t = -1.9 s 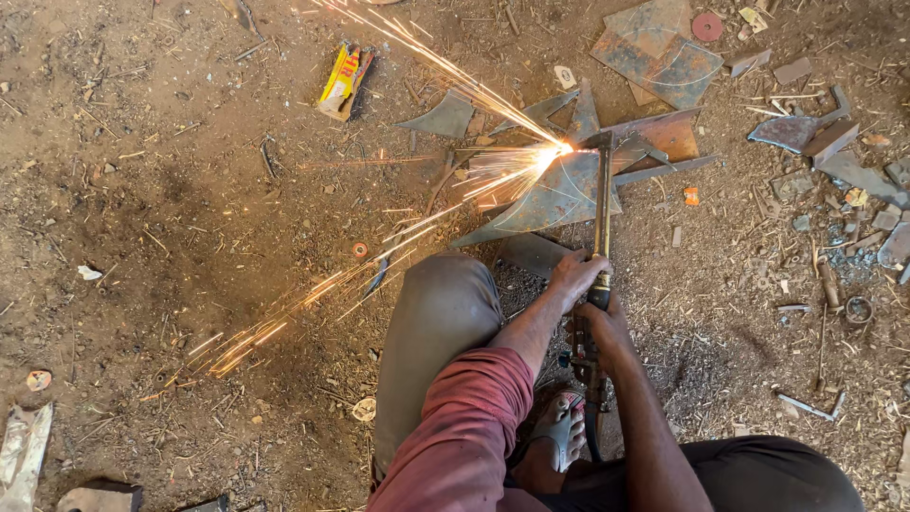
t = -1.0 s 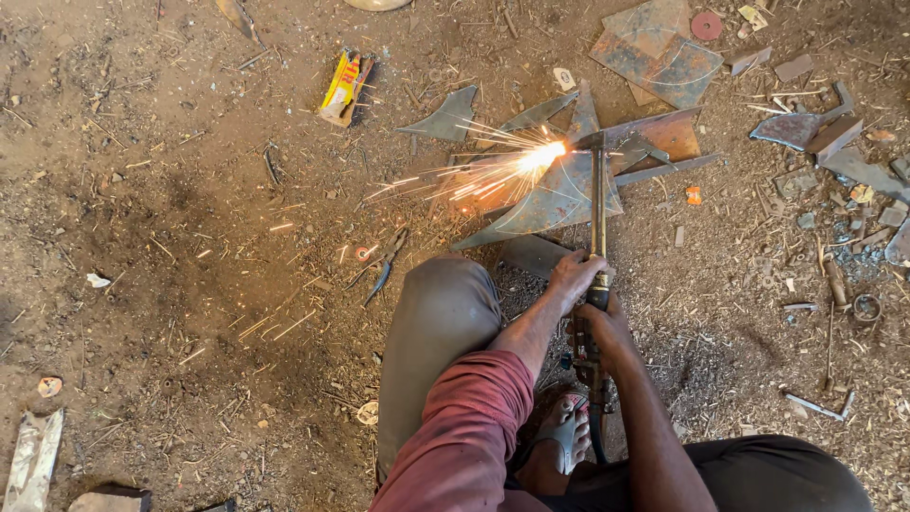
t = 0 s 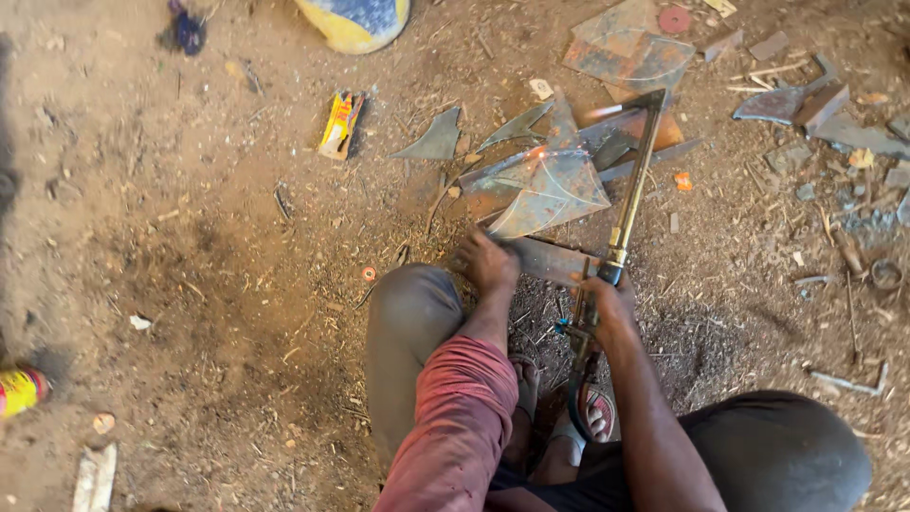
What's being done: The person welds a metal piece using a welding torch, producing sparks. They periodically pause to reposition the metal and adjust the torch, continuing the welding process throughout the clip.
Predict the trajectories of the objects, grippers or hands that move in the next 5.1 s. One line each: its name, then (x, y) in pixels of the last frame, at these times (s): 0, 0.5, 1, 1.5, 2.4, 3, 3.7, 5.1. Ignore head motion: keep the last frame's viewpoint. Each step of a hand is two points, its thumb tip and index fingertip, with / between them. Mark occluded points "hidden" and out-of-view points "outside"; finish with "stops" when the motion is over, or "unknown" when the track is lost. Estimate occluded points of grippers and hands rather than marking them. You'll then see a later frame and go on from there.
brass gas cutting torch: (617, 247) (638, 245) (641, 249) (636, 250) (637, 246) (638, 250) (643, 252) (661, 249)
chalk-marked tapered steel plate: (549, 195) (565, 177) (550, 183) (536, 175) (498, 164) (564, 185) (486, 153) (548, 192)
triangular metal offcut with one yellow side: (562, 125) (546, 131) (522, 121) hidden hidden hidden (495, 59) (537, 314)
left hand: (507, 247)/(473, 226) (533, 230)/(513, 247) (535, 234)/(522, 257) (533, 236)/(518, 245) (528, 231)/(543, 238) (573, 265)/(571, 254) (498, 198)/(515, 185) (561, 266)/(540, 234)
right hand: (585, 283)/(596, 262) (602, 282)/(616, 261) (605, 284)/(621, 263) (603, 285)/(614, 267) (604, 281)/(616, 263) (606, 283)/(620, 263) (607, 282)/(623, 263) (623, 275)/(639, 257)

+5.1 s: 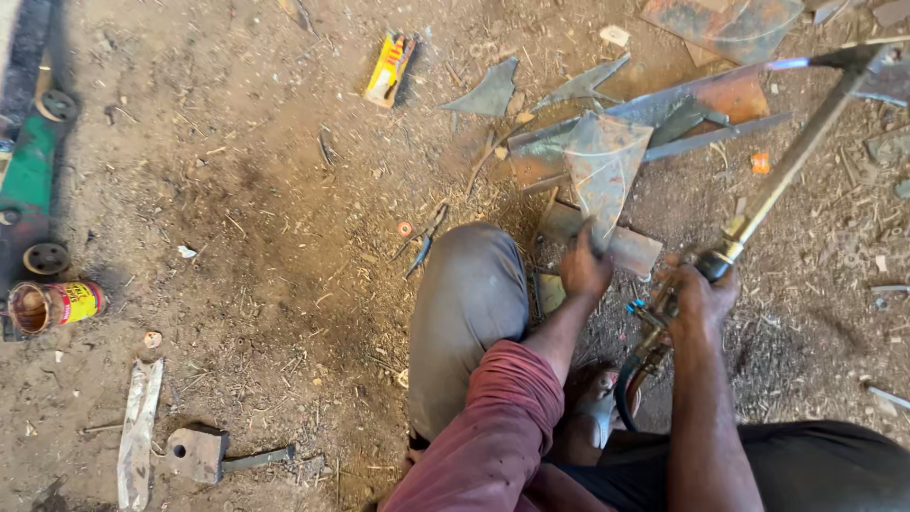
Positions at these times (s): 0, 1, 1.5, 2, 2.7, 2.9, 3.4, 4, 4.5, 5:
brass gas cutting torch: (729, 245) (705, 257) (694, 262) (689, 270) (686, 268) (688, 267) stops
chalk-marked tapered steel plate: (606, 168) (617, 224) (639, 179) stops
left hand: (609, 251)/(590, 214) (633, 278)/(618, 265) (685, 255)/(669, 240) (697, 269)/(678, 246) (694, 266)/(670, 248) (695, 267)/(670, 249) (695, 267)/(673, 250) (697, 268)/(675, 250) stops
right hand: (679, 269)/(701, 251) (573, 231)/(584, 222) (651, 296)/(656, 285) (651, 306)/(664, 292) (656, 308)/(667, 295) stops

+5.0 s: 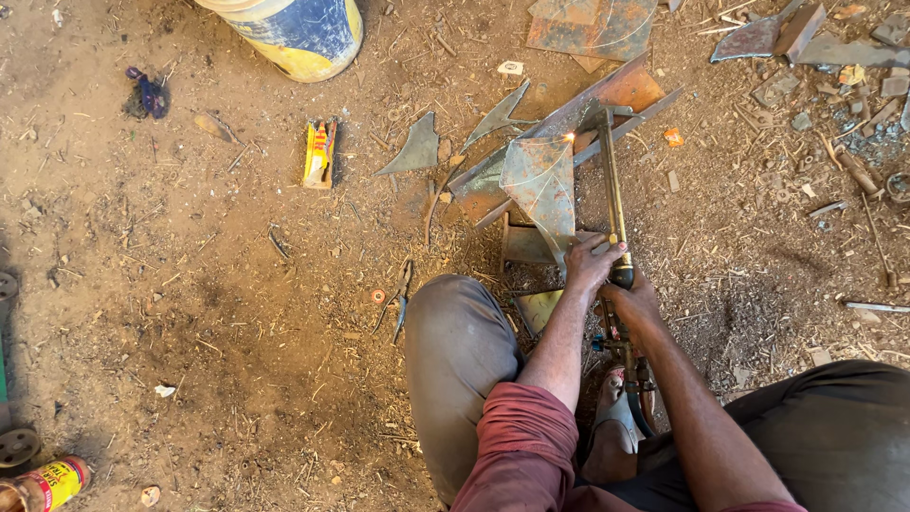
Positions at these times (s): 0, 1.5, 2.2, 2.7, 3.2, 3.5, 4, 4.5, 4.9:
left hand: (624, 248)/(606, 238) (633, 243)/(613, 232) (638, 237)/(623, 227) stops

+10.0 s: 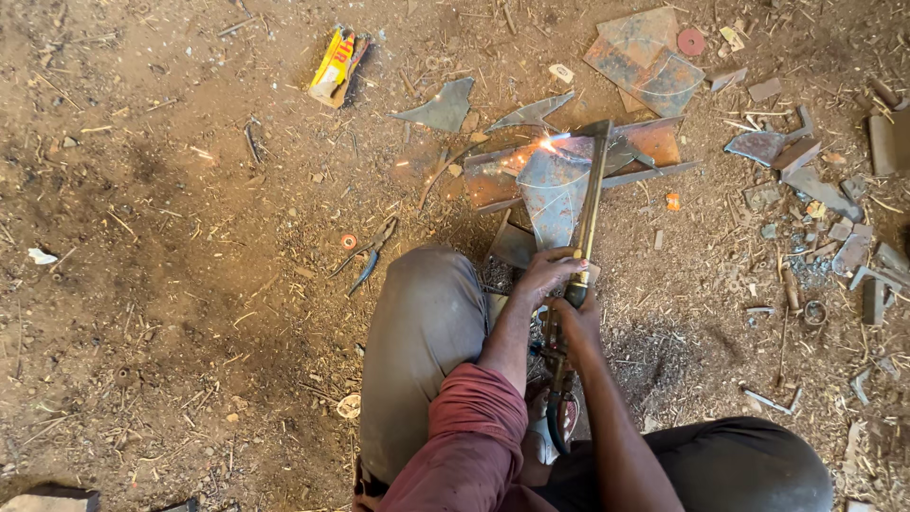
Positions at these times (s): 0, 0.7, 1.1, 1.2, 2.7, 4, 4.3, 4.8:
brass gas cutting torch: (580, 267) (584, 273) (571, 270) (566, 271) (602, 271) (593, 277) stops
chalk-marked tapered steel plate: (550, 189) (550, 189) (550, 189) (550, 189) (549, 175) (542, 169) stops
left hand: (586, 265)/(582, 253) (586, 272)/(583, 262) (567, 268)/(566, 263) (567, 269)/(564, 264) (519, 239)/(481, 218) (589, 284)/(571, 258) stops
right hand: (553, 302)/(565, 286) (558, 303)/(574, 291) (549, 309)/(562, 289) (548, 311)/(562, 290) (576, 295)/(589, 282) (576, 307)/(590, 297) (578, 308)/(597, 293) (575, 307)/(590, 297)

